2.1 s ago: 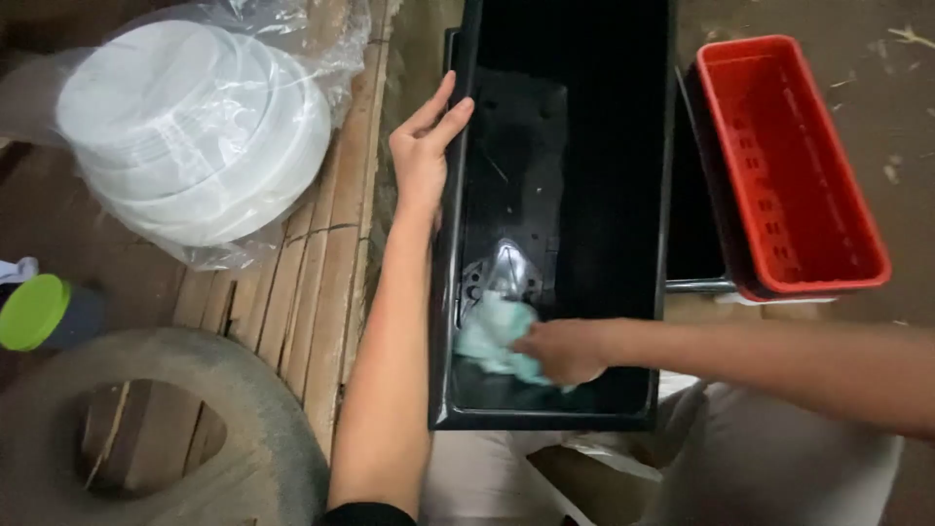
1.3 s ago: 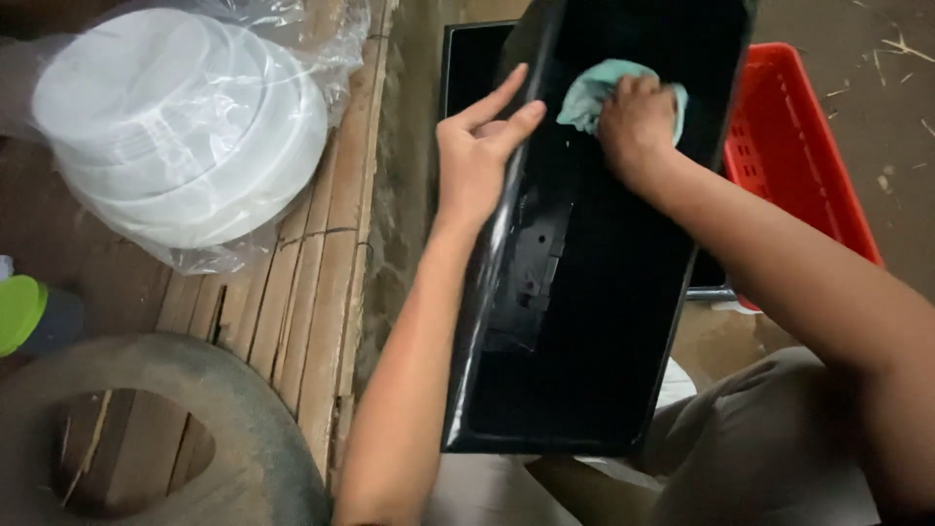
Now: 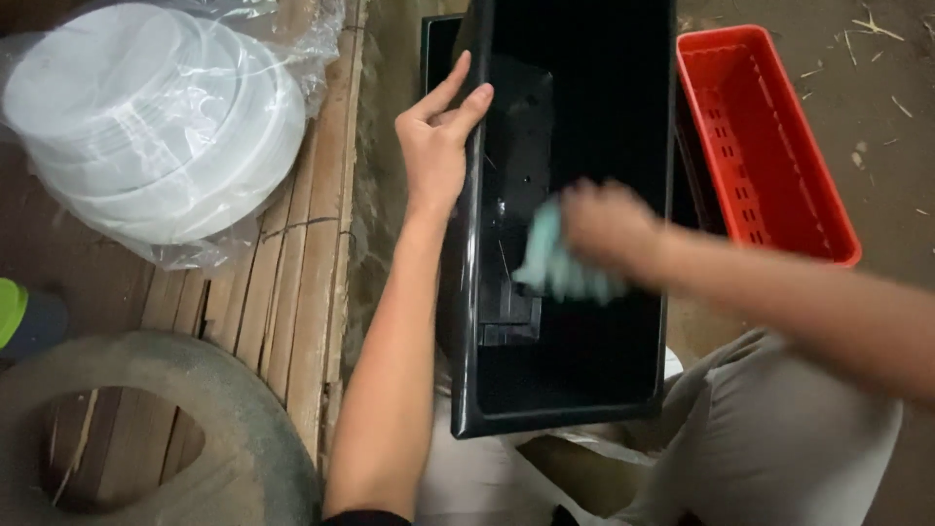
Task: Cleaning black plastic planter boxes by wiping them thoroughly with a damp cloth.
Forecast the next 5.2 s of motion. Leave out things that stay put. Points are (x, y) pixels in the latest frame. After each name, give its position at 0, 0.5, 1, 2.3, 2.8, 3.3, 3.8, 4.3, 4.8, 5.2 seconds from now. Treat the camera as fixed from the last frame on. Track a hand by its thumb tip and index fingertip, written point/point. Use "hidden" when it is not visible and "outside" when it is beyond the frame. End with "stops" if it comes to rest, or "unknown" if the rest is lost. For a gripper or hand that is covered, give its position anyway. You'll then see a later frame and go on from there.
black plastic planter box: (567, 197) (565, 201) (562, 202) (529, 197) (547, 203) (553, 203) (540, 175) (541, 177) (530, 162) (517, 188)
light teal cloth: (558, 257) (556, 281) (556, 342) (471, 261) (488, 48) (484, 89) (463, 238) (560, 349) (567, 314) (601, 303)
left hand: (484, 96)/(465, 60) (488, 95)/(470, 55) (481, 95)/(463, 54) (427, 94)/(409, 63) (461, 98)/(442, 58) (463, 101)/(446, 60) (421, 87)/(413, 64) (431, 91)/(418, 67) (590, 351)/(549, 309) (615, 395)/(548, 330)
right hand: (581, 239)/(584, 216) (559, 319)/(556, 305) (550, 363)/(553, 357) (475, 308)/(466, 297) (484, 51)/(479, 43) (475, 74)/(457, 87) (472, 290)/(470, 225) (613, 417)/(561, 360) (585, 377)/(568, 331) (606, 328)/(614, 294)

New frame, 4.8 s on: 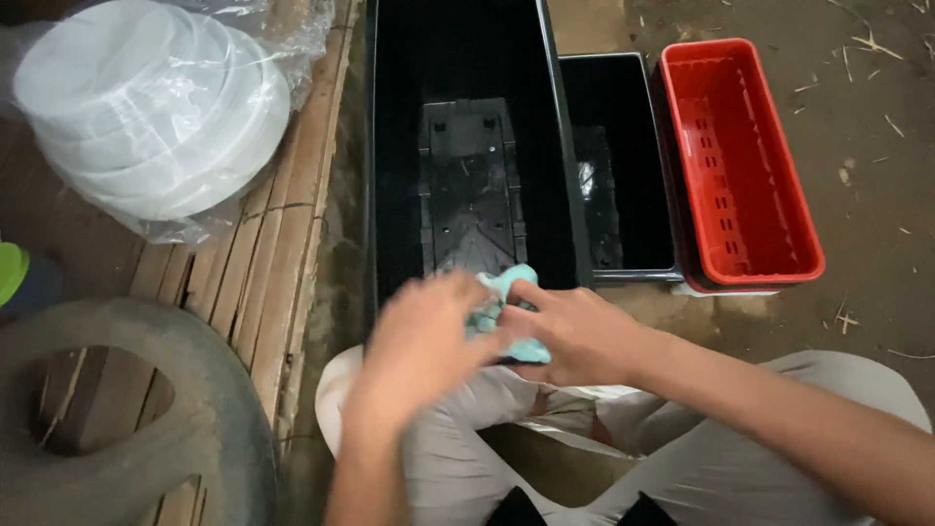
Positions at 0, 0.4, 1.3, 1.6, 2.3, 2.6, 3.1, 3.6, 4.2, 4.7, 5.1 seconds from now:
black plastic planter box: (475, 168) (465, 191) (480, 187) (528, 195) (558, 187) (562, 162) (531, 145) (533, 157) (539, 150) (549, 148) (584, 148)
light teal cloth: (508, 310) (532, 299) (554, 159) (531, 168) (571, 120) (525, 169) (670, 66) (644, 47) (604, 43) (670, 13) (454, 165)
left hand: (514, 341)/(488, 303) (544, 386)/(491, 324) (519, 248)/(453, 235) (405, 265)/(351, 249) (420, 140)/(403, 187) (401, 112)/(400, 163) (356, 107)/(377, 148) (357, 114)/(370, 156) (359, 107)/(378, 149) (360, 109)/(379, 154) (399, 114)/(407, 160)
right hand: (522, 370)/(507, 325) (536, 323)/(543, 292) (536, 258)/(544, 204) (533, 285)/(536, 228) (557, 174)/(572, 110) (512, 248)/(537, 175) (641, 89)/(674, 41) (632, 67)/(666, 32) (597, 54)/(629, 27) (660, 23)/(692, 8) (439, 223)/(425, 160)

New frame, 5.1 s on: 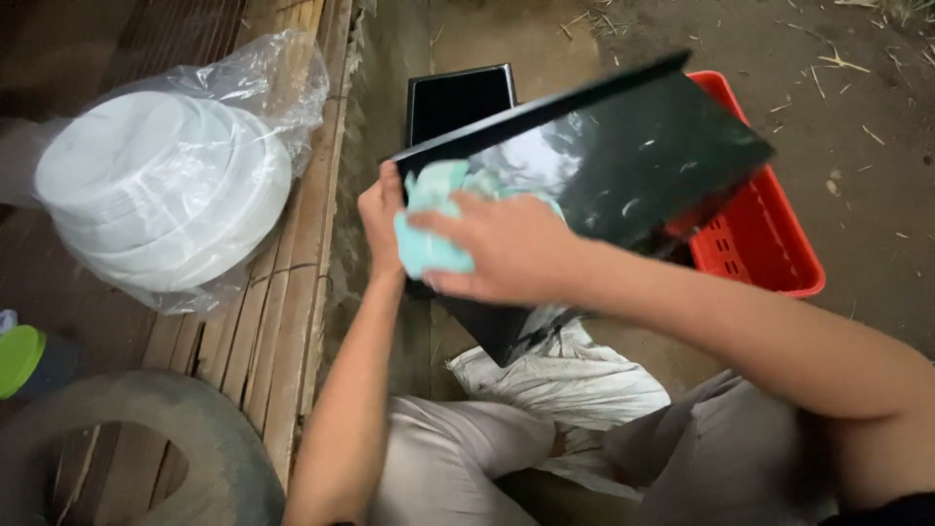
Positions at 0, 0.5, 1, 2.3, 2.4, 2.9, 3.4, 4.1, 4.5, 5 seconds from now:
black plastic planter box: (570, 190) (552, 222) (538, 230) (525, 222) (528, 224) (521, 217) (531, 215) (518, 230) stops
light teal cloth: (446, 219) (563, 144) (544, 156) (584, 138) (552, 154) (657, 152) (480, 196) (525, 200) (622, 185) (660, 197)
left hand: (390, 171)/(401, 211) (404, 144)/(408, 207) (386, 154)/(414, 198) (364, 170)/(372, 210) (359, 171)/(367, 211) (359, 175)/(367, 215) (358, 183)/(374, 216) stops
right hand: (434, 275)/(417, 217) (566, 163)/(573, 116) (555, 202)/(580, 135) (566, 186)/(584, 107) (575, 193)/(543, 141) (642, 137)/(669, 121) (493, 264)/(466, 207) (527, 263)/(516, 207) (607, 211)/(619, 178) (640, 191)/(659, 169)

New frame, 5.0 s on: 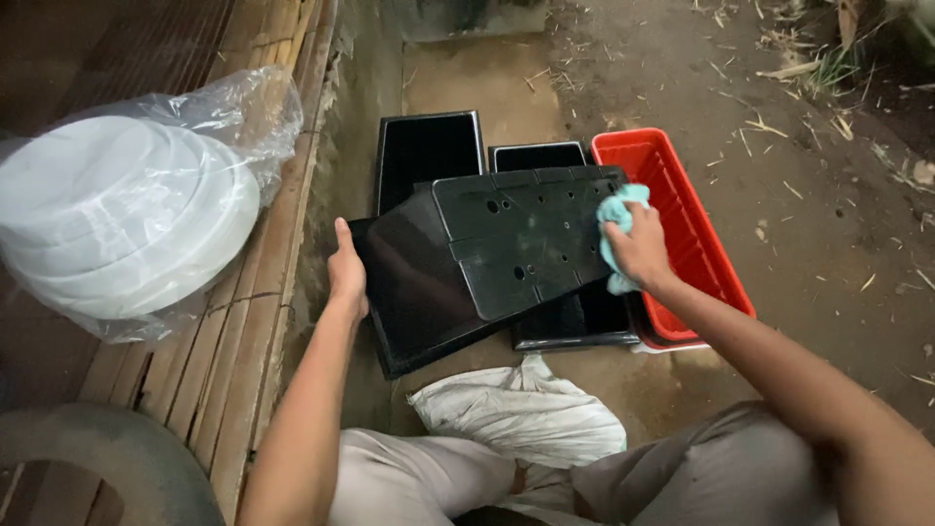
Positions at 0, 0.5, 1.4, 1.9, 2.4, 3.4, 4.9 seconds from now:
black plastic planter box: (489, 260) (490, 257) (484, 256) (494, 259) (473, 260) (546, 292) (477, 243)
light teal cloth: (622, 231) (515, 231) (622, 210) (526, 238) (617, 230) (582, 266) (550, 163)
left hand: (338, 211)/(352, 245) (337, 213)/(352, 247) (337, 211)/(353, 243) (337, 209)/(352, 242) (333, 207)/(362, 229) (459, 254)/(467, 266) (333, 224)/(381, 216)
right hand: (604, 225)/(621, 205) (515, 276)/(513, 233) (606, 224)/(628, 200) (514, 285)/(526, 238) (604, 230)/(621, 209) (562, 307)/(568, 244) (517, 211)/(560, 138)

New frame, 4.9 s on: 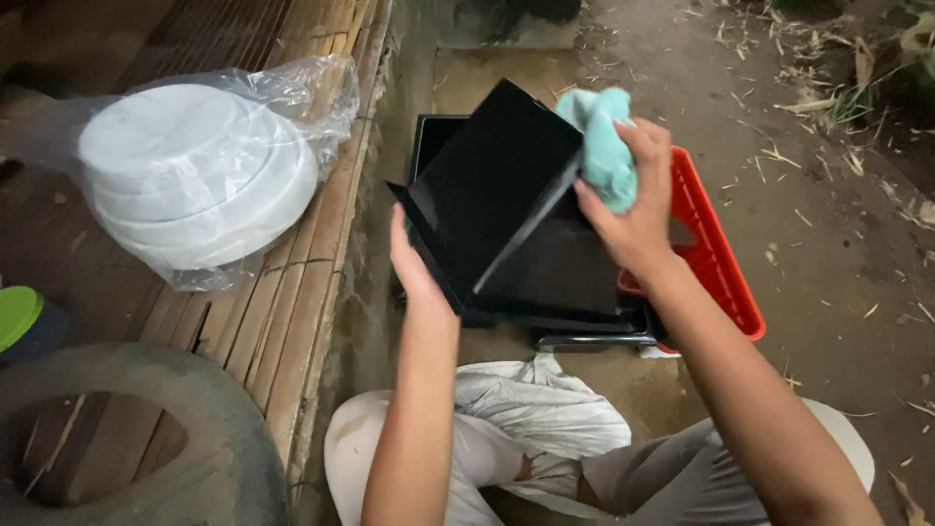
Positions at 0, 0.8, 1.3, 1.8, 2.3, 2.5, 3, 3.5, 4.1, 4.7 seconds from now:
black plastic planter box: (519, 219) (550, 238) (535, 242) (536, 252) (542, 282) (557, 297) (559, 291) (546, 278) (551, 272) (546, 258)
light teal cloth: (602, 143) (482, 177) (574, 157) (558, 161) (501, 181) (520, 145) (530, 250) (548, 287) (555, 279) (549, 287)
left hand: (394, 189)/(430, 190) (447, 248)/(428, 239) (403, 231)/(398, 223) (505, 236)/(474, 231) (435, 194)/(446, 209) (468, 193)/(473, 207) (491, 172)/(493, 183) (489, 162)/(499, 175) (494, 154)/(492, 164) (486, 146)/(495, 161)
right hand: (567, 186)/(614, 121) (465, 240)/(462, 185) (553, 161)/(567, 136) (546, 186)/(551, 143) (497, 260)/(471, 208) (509, 202)/(494, 153) (544, 317)/(529, 262) (544, 373)/(522, 301) (547, 371)/(526, 293) (559, 372)/(522, 300)

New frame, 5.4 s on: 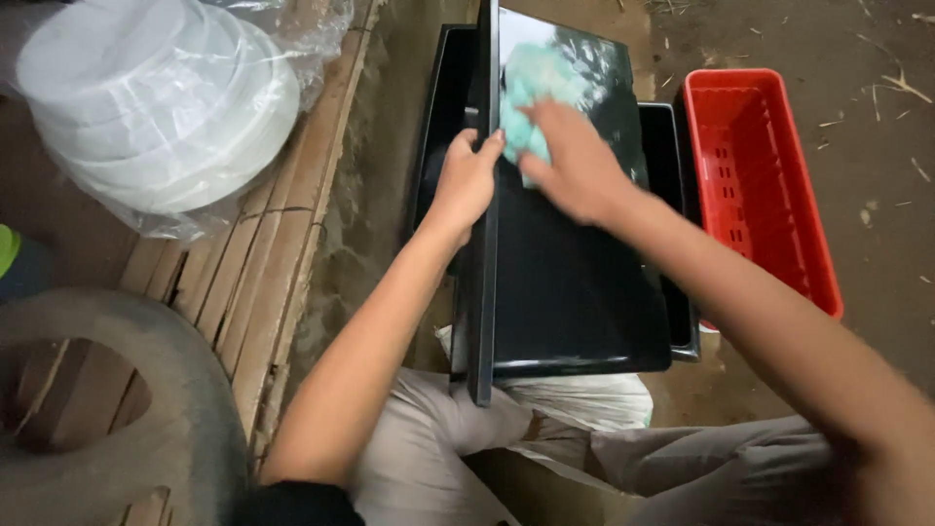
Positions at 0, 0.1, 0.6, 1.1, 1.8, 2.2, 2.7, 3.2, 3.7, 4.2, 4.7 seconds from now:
black plastic planter box: (558, 212) (550, 202) (545, 198) (538, 179) (519, 173) (513, 174) (524, 160) (522, 168) (530, 172) (556, 158) (596, 150)
light teal cloth: (535, 99) (527, 169) (572, 93) (498, 268) (563, 193) (565, 146) (501, 195) (548, 49) (506, 254) (608, 184) (610, 200)
left hand: (495, 136)/(476, 135) (489, 126)/(478, 133) (497, 136)/(497, 139) (487, 150)/(469, 129) (464, 135)/(475, 117) (461, 139)/(457, 119) (470, 133)/(464, 119) (455, 131)/(447, 130) (457, 127)/(467, 132) (568, 192)/(531, 167) (514, 148)/(508, 140)
right hand: (525, 159)/(522, 110) (528, 245)/(518, 191) (553, 122)/(573, 82) (513, 373)/(471, 311) (554, 245)/(572, 187) (550, 148)/(586, 110) (491, 237)/(508, 181) (538, 43)/(565, 8) (496, 337)/(481, 276) (587, 221)/(631, 182) (557, 247)/(588, 220)

